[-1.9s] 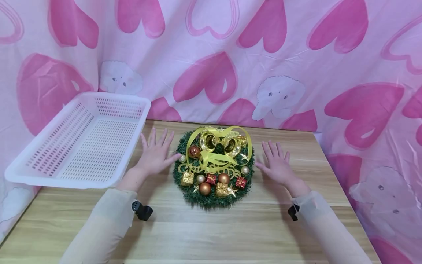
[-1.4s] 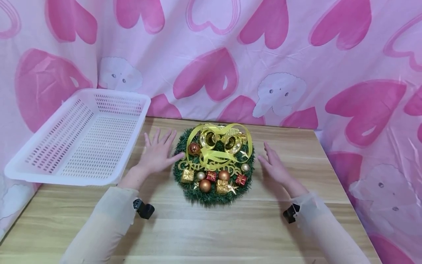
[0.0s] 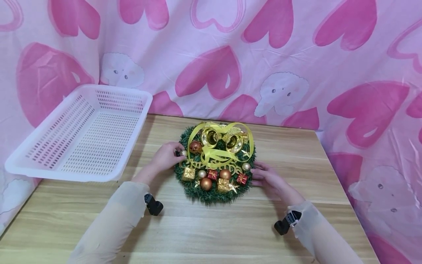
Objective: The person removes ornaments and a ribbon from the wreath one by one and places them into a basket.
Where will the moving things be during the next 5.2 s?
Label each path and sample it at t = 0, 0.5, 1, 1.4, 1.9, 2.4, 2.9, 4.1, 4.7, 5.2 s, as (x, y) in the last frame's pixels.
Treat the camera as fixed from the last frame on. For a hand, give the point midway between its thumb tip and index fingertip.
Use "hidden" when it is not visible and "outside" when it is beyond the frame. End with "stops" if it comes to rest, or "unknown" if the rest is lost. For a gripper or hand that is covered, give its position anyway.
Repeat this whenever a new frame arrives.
small gold ball ornament: (183, 153) (183, 153) (183, 149) (181, 144) (175, 136) (157, 122) (126, 109) (118, 143) (116, 148) (116, 148)
left hand: (185, 155) (185, 155) (184, 151) (182, 146) (176, 137) (157, 123) (125, 109) (116, 144) (120, 139) (145, 120)

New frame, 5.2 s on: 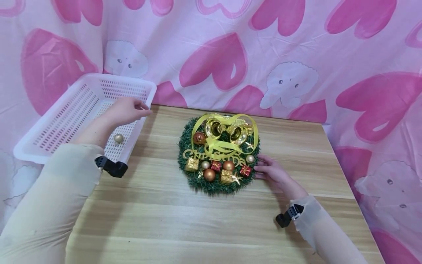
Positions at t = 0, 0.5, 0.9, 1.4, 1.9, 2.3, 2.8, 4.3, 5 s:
shiny copper ball ornament: (199, 138) (199, 138) (199, 138) (200, 137) (200, 137) (199, 133) (195, 127) (159, 103) (133, 106)
left hand: (149, 111) (182, 119) (197, 129) (203, 135) (203, 139) (201, 134) (199, 128) (162, 101) (137, 104)

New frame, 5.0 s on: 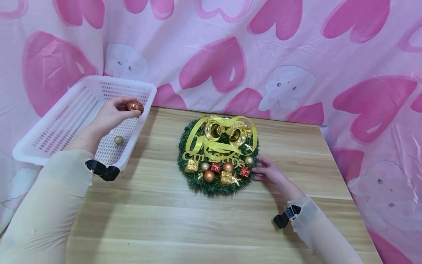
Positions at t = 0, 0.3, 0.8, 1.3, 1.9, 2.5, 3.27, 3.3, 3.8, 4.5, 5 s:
shiny copper ball ornament: (134, 108) (129, 113) (128, 121) (125, 124) (117, 146) stops
left hand: (137, 106) (133, 112) (131, 119) (128, 123) (127, 132) (142, 116) (181, 134) (182, 135) (200, 150) (206, 165) (208, 169)

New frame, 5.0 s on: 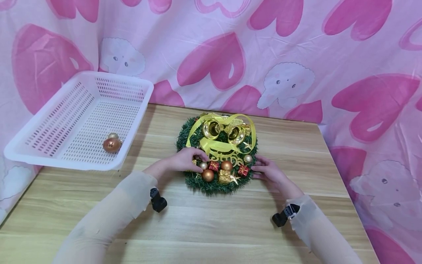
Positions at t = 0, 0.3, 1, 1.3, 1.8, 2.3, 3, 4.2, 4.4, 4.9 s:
small gold ball ornament: (203, 166) (204, 165) (203, 157) (202, 155) (198, 148) (185, 134) (161, 118) (117, 126) (123, 134) (119, 146)
left hand: (206, 168) (207, 166) (205, 160) (204, 157) (199, 150) (187, 136) (162, 117) (118, 125) (118, 126) (122, 121)

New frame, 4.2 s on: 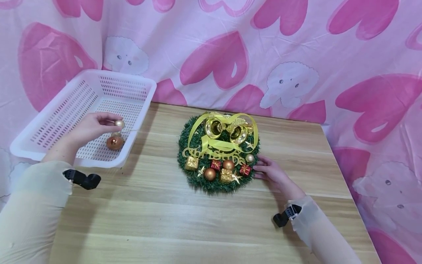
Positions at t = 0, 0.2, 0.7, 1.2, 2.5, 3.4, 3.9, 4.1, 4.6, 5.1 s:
small gold ball ornament: (119, 124) (125, 132) (122, 144) stops
matte copper ball ornament: (210, 174) (210, 174) (210, 174) (210, 174) (210, 174) (210, 175) (209, 171) (207, 165) (202, 150) (195, 142)
left hand: (121, 123) (121, 124) (125, 119) (157, 112) (213, 174) (212, 178) (211, 173) (210, 168) (204, 153) (199, 145)

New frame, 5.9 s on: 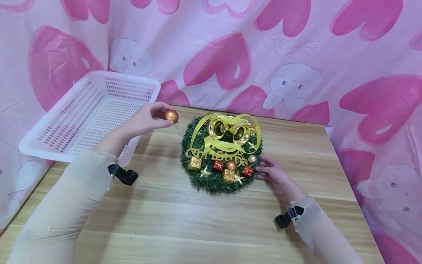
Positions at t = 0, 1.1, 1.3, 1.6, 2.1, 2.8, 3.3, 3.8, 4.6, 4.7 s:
matte copper ball ornament: (171, 117) (124, 110) (123, 114) (123, 120) (127, 130) stops
left hand: (173, 118) (126, 110) (124, 114) (126, 119) (128, 124) (167, 108) (203, 123) (230, 140) (237, 166) (236, 167)

